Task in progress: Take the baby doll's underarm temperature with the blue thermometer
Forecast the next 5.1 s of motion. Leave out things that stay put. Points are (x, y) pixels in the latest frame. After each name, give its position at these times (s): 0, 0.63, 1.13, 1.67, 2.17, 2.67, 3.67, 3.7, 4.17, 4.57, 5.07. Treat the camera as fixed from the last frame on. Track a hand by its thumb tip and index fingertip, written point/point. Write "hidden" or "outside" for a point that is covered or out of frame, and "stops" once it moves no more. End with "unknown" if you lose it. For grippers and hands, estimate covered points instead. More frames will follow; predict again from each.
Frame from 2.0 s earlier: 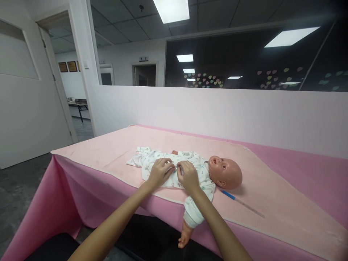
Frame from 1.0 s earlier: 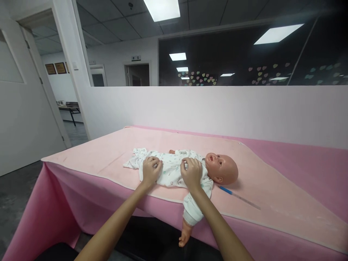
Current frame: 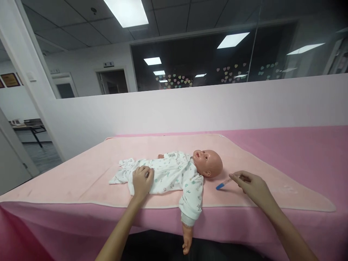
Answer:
blue-tipped thermometer: (227, 182) (219, 189) (246, 128) (201, 204) (241, 135) (222, 161) (194, 201) (196, 196) (215, 181) (223, 186) (223, 186)
left hand: (152, 169)/(152, 176) (151, 170)/(151, 177) (154, 170)/(151, 175) (154, 170)/(152, 175) (154, 171)/(152, 176) (154, 171)/(152, 176) (154, 171)/(152, 176) (154, 171)/(152, 176) (154, 170)/(152, 176) (160, 170)/(161, 169) (189, 163)/(189, 162)
right hand: (231, 175)/(232, 180) (215, 177)/(218, 190) (219, 142)/(219, 151) (228, 169)/(227, 185) (241, 143)/(226, 147) unknown

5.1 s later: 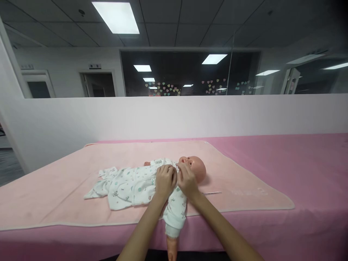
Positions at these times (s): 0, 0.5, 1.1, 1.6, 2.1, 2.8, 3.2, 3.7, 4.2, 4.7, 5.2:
right hand: (182, 172)/(176, 165) (176, 175)/(170, 168) (176, 173)/(171, 168) stops

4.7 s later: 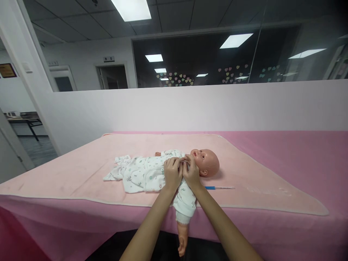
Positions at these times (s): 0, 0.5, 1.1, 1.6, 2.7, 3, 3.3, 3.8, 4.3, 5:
left hand: (182, 163)/(184, 160) (181, 163)/(182, 162) (181, 163)/(182, 162) (181, 163)/(182, 162) (172, 167)/(175, 166) stops
right hand: (186, 163)/(185, 155) (186, 162)/(184, 159) (186, 162)/(184, 158) (186, 162)/(184, 157) (190, 163)/(185, 159) (181, 169)/(174, 163) (177, 168)/(173, 165) (178, 166)/(175, 165) stops

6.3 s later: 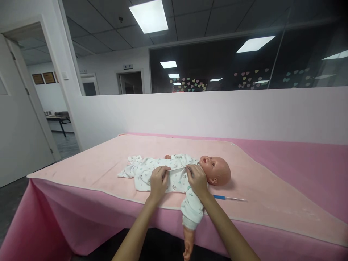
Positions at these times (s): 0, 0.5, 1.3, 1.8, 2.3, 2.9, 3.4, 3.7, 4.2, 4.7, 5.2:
blue-tipped thermometer: (229, 198) (229, 198) (229, 198) (229, 198) (229, 198) (232, 198) (194, 158) (187, 150) hidden hidden hidden
left hand: (166, 172)/(171, 171) (173, 172)/(173, 170) (169, 172)/(170, 170) (161, 170)/(163, 166) (174, 158)/(177, 156) (190, 167)/(189, 167) (177, 148)/(177, 148) (183, 147)/(180, 147) (158, 152)/(163, 154) (181, 155)/(179, 154) (179, 156)/(175, 161)
right hand: (188, 169)/(185, 169) (188, 169)/(186, 168) (189, 169)/(186, 168) (191, 168)/(187, 167) (227, 188)/(223, 187) (246, 200)/(240, 199) (201, 155)/(199, 159) (188, 155)/(187, 151) (191, 156)/(194, 157) (214, 157)/(212, 156) (226, 160)/(215, 160)

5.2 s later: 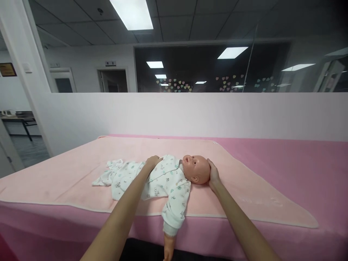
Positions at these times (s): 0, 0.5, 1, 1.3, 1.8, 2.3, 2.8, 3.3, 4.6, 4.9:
right hand: (207, 160)/(198, 161) (209, 160)/(198, 162) (209, 160)/(197, 162) (209, 160)/(197, 162) (211, 160)/(200, 162) (209, 161)/(198, 162) (208, 161)/(198, 161) (211, 161)/(201, 161) (211, 158)/(205, 158) (208, 159)/(201, 160)

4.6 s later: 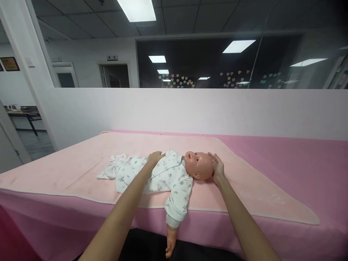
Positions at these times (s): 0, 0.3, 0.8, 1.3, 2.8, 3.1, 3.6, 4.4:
left hand: (166, 154)/(162, 158) (166, 154)/(162, 158) (166, 154)/(162, 157) (166, 154)/(162, 158) (166, 154)/(163, 158) (166, 154)/(163, 157) (179, 165)/(176, 162) (166, 151)/(167, 157)
right hand: (213, 155)/(207, 154) (210, 155)/(203, 156) (209, 155)/(204, 156) (209, 155)/(204, 156) (211, 154)/(205, 154) (207, 155)/(202, 157) (214, 155)/(210, 154) (178, 157)/(175, 157)

